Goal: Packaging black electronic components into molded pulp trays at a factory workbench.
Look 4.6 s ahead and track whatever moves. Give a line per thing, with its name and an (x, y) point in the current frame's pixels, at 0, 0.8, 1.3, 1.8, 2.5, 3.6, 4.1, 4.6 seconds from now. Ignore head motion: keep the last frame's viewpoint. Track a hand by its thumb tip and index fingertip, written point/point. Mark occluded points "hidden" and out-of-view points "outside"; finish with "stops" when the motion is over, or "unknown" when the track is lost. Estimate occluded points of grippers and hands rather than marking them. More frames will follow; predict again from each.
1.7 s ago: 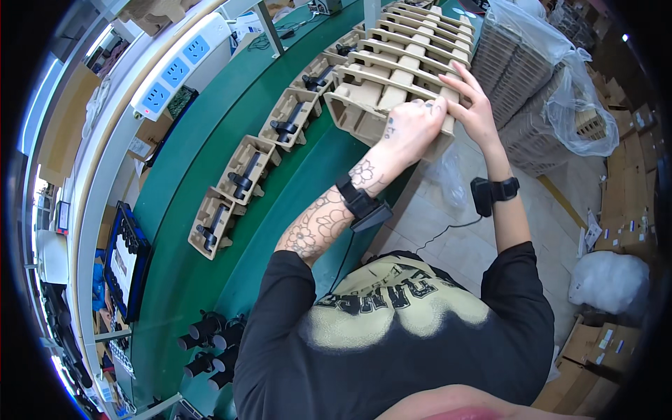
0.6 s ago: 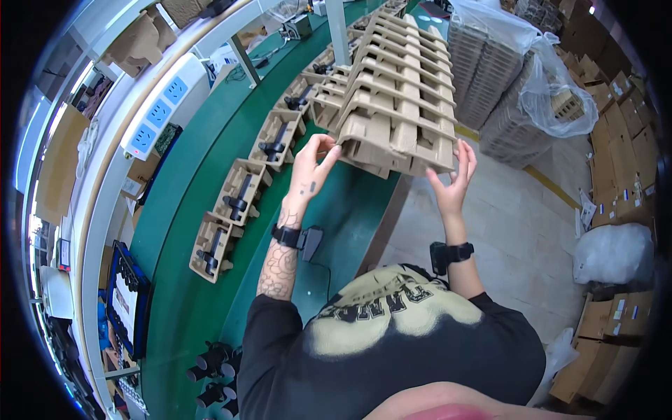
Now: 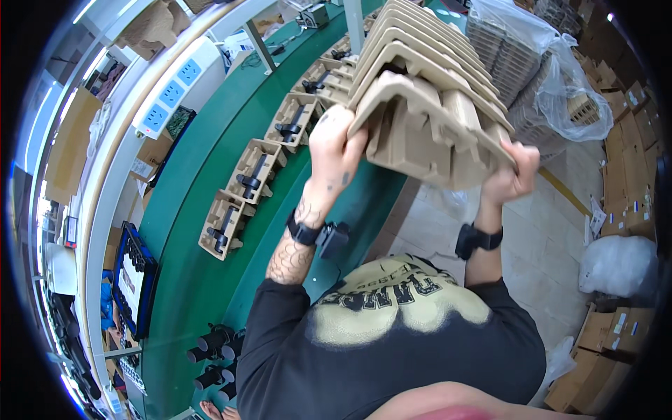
large stack of molded pulp trays: (430, 94) (366, 62) (372, 57) (377, 50) (386, 40) stops
beige molded pulp tray: hidden (327, 96) (325, 94) (287, 137) (297, 268) (322, 250) (310, 266) (315, 279)
left hand: (362, 124)/(357, 125) (376, 135)/(353, 123) (373, 117)/(364, 126) (325, 181)/(314, 191) (288, 325)/(286, 320) (246, 290)/(267, 245) (328, 385)/(281, 343) (362, 356)/(310, 341)
right hand: (508, 153)/(505, 144) (396, 98)/(388, 83) (360, 71)/(359, 65) (375, 52)/(370, 46) (294, 227)/(260, 194) (337, 205)/(328, 192) (374, 212)/(384, 182) (379, 259)/(355, 211)

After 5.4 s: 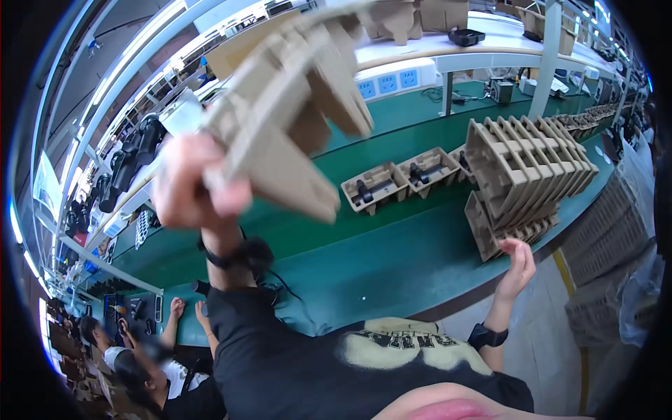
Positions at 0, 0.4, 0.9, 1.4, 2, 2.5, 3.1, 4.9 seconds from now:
large stack of molded pulp trays: (527, 166) (527, 166) (523, 160) (538, 156) (526, 154) (531, 163) (522, 162) (539, 152)
beige molded pulp tray: (289, 110) (326, 26) (329, 34) (329, 34) hidden hidden hidden hidden
beige molded pulp tray: hidden hidden (492, 169) (493, 179) (338, 258) (323, 257) (320, 260) (323, 263)
left hand: (256, 177)/(212, 150) outside (492, 177)/(478, 176) (509, 207)/(493, 214) (337, 297)/(342, 296) (345, 281)/(340, 267) (343, 256)/(326, 251) (471, 199)/(464, 204)
right hand: (522, 247)/(507, 244) (523, 271)/(511, 272) (554, 180)/(552, 171) (539, 154)/(538, 148) (542, 155)/(540, 150) (549, 162)/(544, 155) (551, 164)/(547, 149) (542, 158)/(539, 148)

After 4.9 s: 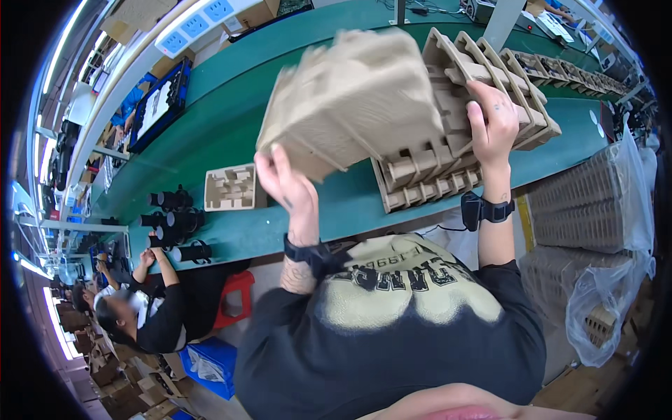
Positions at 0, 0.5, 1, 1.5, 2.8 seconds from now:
large stack of molded pulp trays: (494, 89) (509, 89) stops
small stack of molded pulp trays: (352, 103) (259, 191) (276, 210) (241, 204) (273, 199)
left hand: (317, 146)/(308, 151) (285, 233)/(278, 230) (267, 260)/(276, 251) (242, 210)/(239, 192) (224, 214)/(228, 222)
right hand: (474, 98)/(473, 83) (375, 181)/(360, 143) (324, 156)/(322, 141) (295, 166)/(309, 143) (329, 168)/(333, 151)

